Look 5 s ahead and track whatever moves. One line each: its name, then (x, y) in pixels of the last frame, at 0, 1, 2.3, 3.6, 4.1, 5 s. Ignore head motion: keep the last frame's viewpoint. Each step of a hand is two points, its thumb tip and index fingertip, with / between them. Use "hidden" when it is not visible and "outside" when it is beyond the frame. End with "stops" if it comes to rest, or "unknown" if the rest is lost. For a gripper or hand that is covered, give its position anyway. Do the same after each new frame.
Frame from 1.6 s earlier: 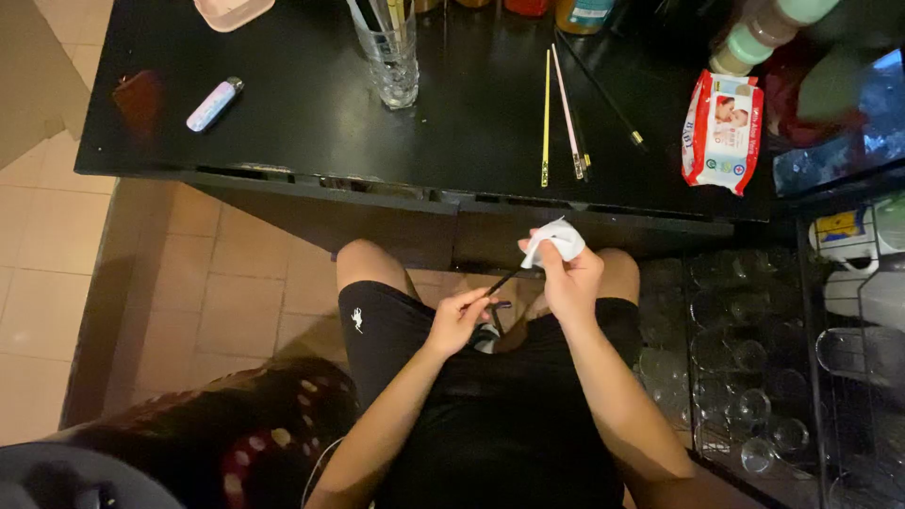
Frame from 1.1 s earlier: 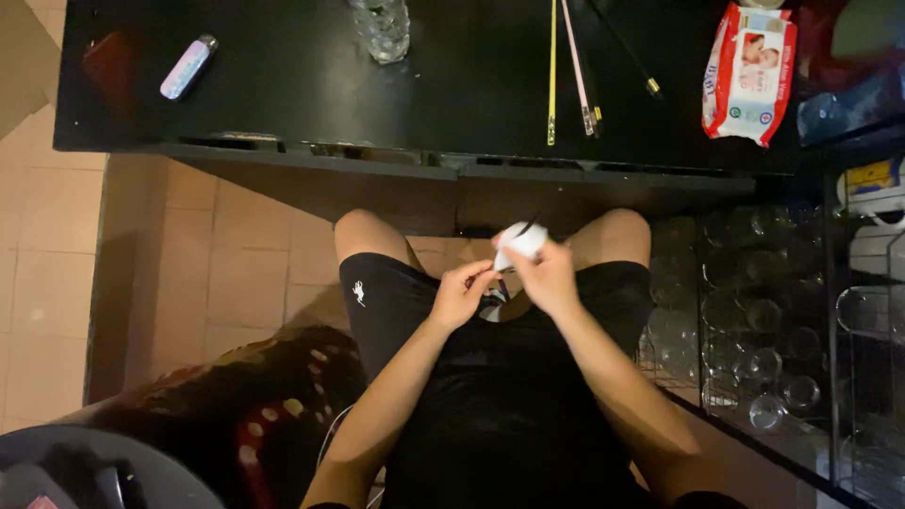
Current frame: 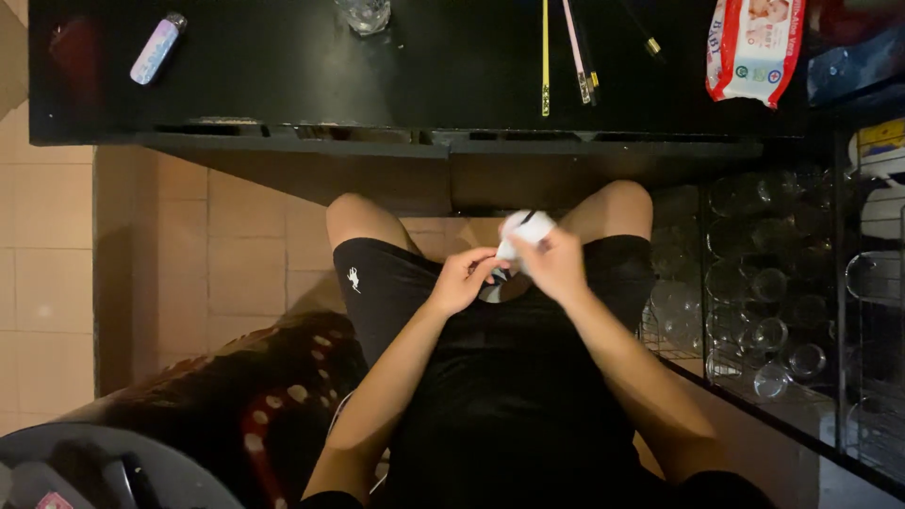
white wet wipe: (525, 232) (523, 219) (584, 206) (527, 233) (582, 193) (561, 207)
black chopstick: (518, 229) (515, 220) (533, 237) (516, 232) (536, 230) (532, 224)
left hand: (494, 260)/(505, 255) (484, 253)/(494, 250) (499, 266)/(492, 263) (501, 270)/(499, 268) (503, 273)/(500, 274) (495, 260)/(502, 258)
right hand: (514, 236)/(510, 226) (513, 225)/(508, 208) (569, 201)/(563, 190) (515, 236)/(510, 227) (567, 190)/(566, 173) (549, 204)/(543, 192)

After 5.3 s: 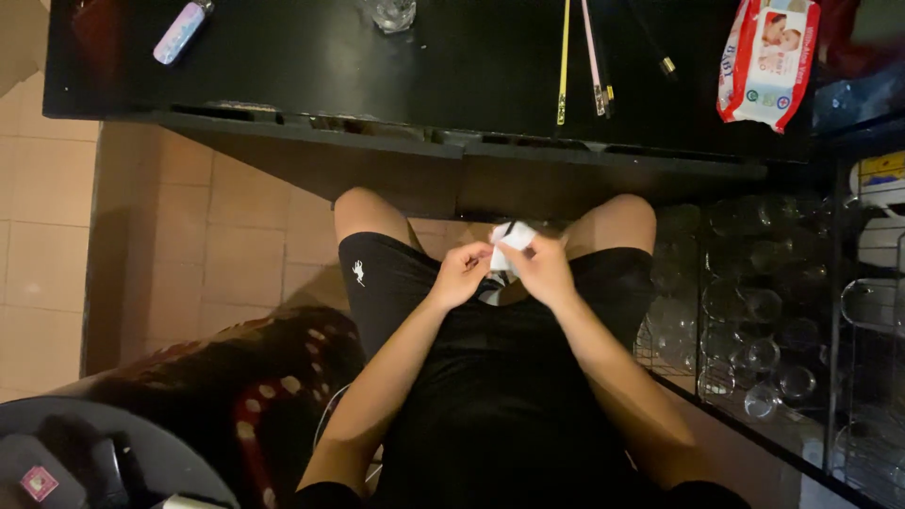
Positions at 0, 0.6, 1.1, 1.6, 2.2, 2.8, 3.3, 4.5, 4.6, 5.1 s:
white wet wipe: (512, 240) (522, 218) (596, 167) (506, 245) (569, 188) (596, 174) (518, 239) (534, 227) (577, 197) (529, 230)
black chopstick: (502, 236) (511, 219) (539, 218) (501, 236) (533, 222) (540, 219) (519, 231) (530, 222) (540, 225) (524, 225)
left hand: (492, 259)/(499, 256) (500, 259)/(487, 260) (504, 264)/(505, 260) (494, 259)/(500, 253) (510, 271)/(502, 271) (497, 259)/(511, 258) (497, 257)/(508, 255) (506, 266)/(499, 263) (507, 268)/(497, 266) (499, 263)/(493, 262)
right hand: (502, 247)/(499, 235) (514, 221)/(506, 212) (581, 163)/(579, 149) (499, 251)/(497, 237) (555, 184)/(551, 172) (584, 169)/(580, 158) (509, 240)/(503, 229) (527, 227)/(523, 214) (566, 194)/(566, 181) (519, 228)/(516, 220)

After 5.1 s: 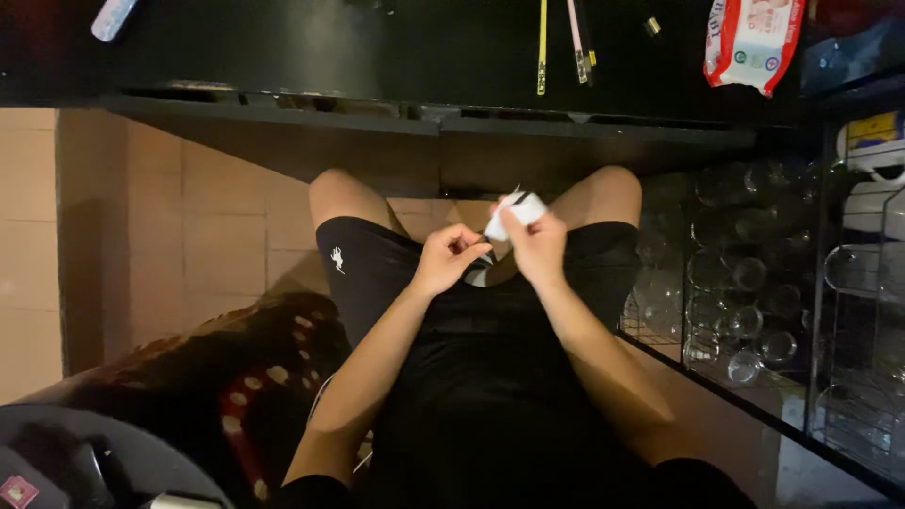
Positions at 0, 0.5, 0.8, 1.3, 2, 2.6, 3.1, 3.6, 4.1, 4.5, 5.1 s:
white wet wipe: (516, 213) (669, 152) (580, 217) (547, 231) (535, 230) (528, 227) (535, 228) (549, 217) (598, 182) (535, 219) (553, 203)
black chopstick: (508, 211) (510, 209) (518, 99) (606, 57) stops
light blue chopstick: hidden hidden hidden hidden hidden hidden hidden (573, 217) (563, 225) (531, 215) (525, 224)
left hand: (487, 248)/(481, 247) (484, 243)/(482, 242) (493, 167)/(492, 170) (547, 127)/(541, 90) outside outside outside (494, 233)/(493, 237) (502, 265)/(497, 260) (506, 260)/(505, 255) (501, 261)/(505, 255)
right hand: (505, 212)/(503, 203) (698, 145)/(695, 123) (615, 201)/(602, 191) (569, 211)/(548, 204) (536, 220)/(528, 207) (542, 216)/(525, 220) (551, 212)/(530, 210) (578, 214)/(550, 202) (595, 186)/(595, 179) (547, 222)/(537, 215) (543, 207)/(545, 194)

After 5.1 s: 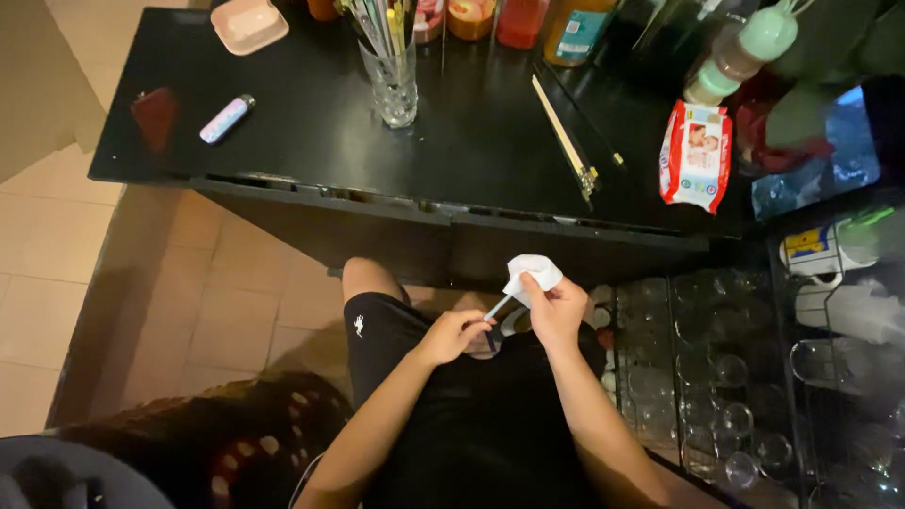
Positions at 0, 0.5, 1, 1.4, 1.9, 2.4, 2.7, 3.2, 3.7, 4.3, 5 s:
white wet wipe: (532, 274) (491, 296) (479, 291) (506, 271) (480, 297) (514, 268) (479, 303) (533, 259) (482, 300) (517, 265) (533, 263)
light blue chopstick: (509, 296) (492, 298) (478, 288) (496, 286) (489, 283) (501, 283) (490, 283) (506, 284) (498, 280) (510, 274) (514, 286)
left hand: (486, 327)/(491, 323) (476, 321)/(477, 313) (473, 319)/(463, 318) (470, 314)/(478, 308) (469, 320)/(474, 317) (475, 318)/(478, 312) (473, 318)/(471, 316) (474, 317)/(473, 312) (470, 317)/(473, 315) (477, 315)/(464, 315) (474, 315)/(486, 315)
right hand: (523, 277)/(525, 266) (492, 298)/(493, 287) (473, 297)/(473, 282) (489, 278)/(494, 263) (473, 303)/(472, 290) (500, 272)/(505, 261) (475, 307)/(475, 295) (522, 257)/(521, 248) (475, 303)/(475, 293) (507, 272)/(508, 263) (523, 266)/(523, 255)

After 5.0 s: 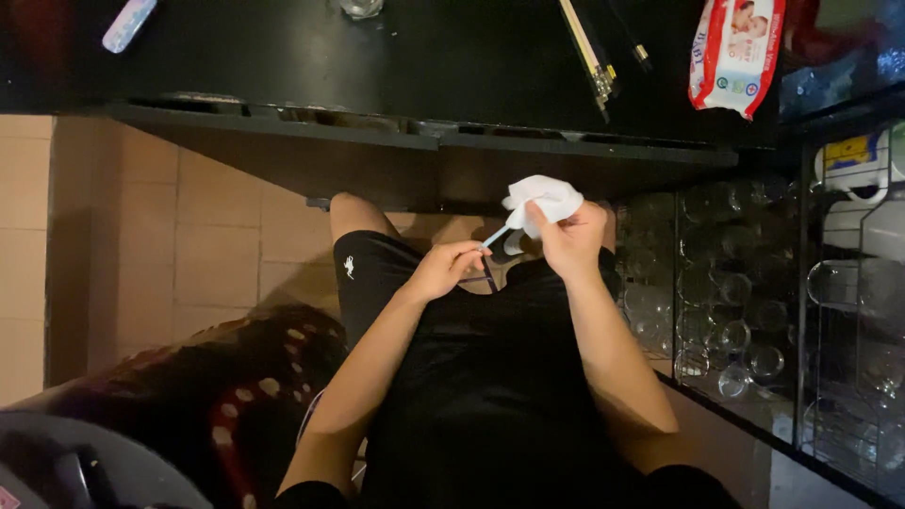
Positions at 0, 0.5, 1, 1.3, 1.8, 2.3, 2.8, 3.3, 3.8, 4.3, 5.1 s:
white wet wipe: (543, 199) (499, 226) (516, 213) (481, 238) (563, 184) (547, 197) (609, 207) (553, 240) (531, 251) (518, 256) (519, 230)
light blue chopstick: (518, 221) (501, 214) (502, 219) (481, 207) (514, 209) (538, 201) (545, 66) (615, 44) stops
left hand: (475, 254)/(488, 253) (479, 259)/(483, 254) (475, 255)/(484, 252) (470, 257)/(476, 251) (465, 248)/(460, 245) (477, 266)/(475, 267) (519, 155)/(521, 149) (494, 140)/(498, 108) outside unknown
right hand: (531, 203)/(531, 190) (494, 231)/(494, 219) (506, 220)/(506, 208) (476, 243)/(475, 231) (556, 183)/(552, 176) (556, 197)/(554, 186) (621, 209)/(619, 194) (562, 235)/(551, 224) (544, 242)/(531, 233) (536, 242)/(520, 235) (534, 227)/(517, 210)

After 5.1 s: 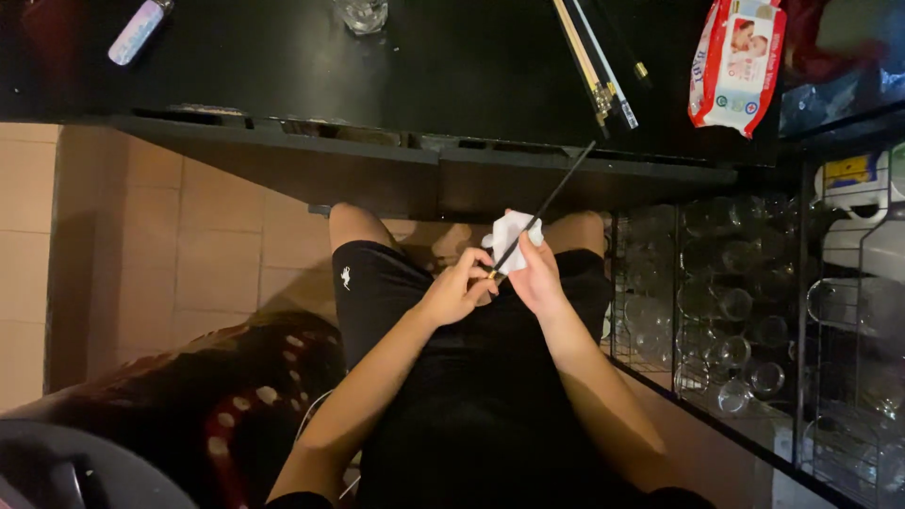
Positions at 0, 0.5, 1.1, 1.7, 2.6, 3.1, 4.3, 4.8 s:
white wet wipe: (512, 238) (545, 225) (508, 250) (549, 198) (542, 215) (551, 203) (526, 223) (551, 198)
left hand: (490, 284)/(488, 266) (490, 289)/(498, 284) (487, 285)/(490, 287) (480, 274)/(489, 266) (486, 280)/(477, 277) (482, 273)/(485, 270) stops
right hand: (526, 234)/(509, 217) (577, 189)/(561, 205) (527, 220)/(525, 244) (588, 167)/(565, 191) (550, 199)/(523, 212) (561, 190)/(540, 191) (523, 215)/(504, 218) (557, 189)/(535, 188)

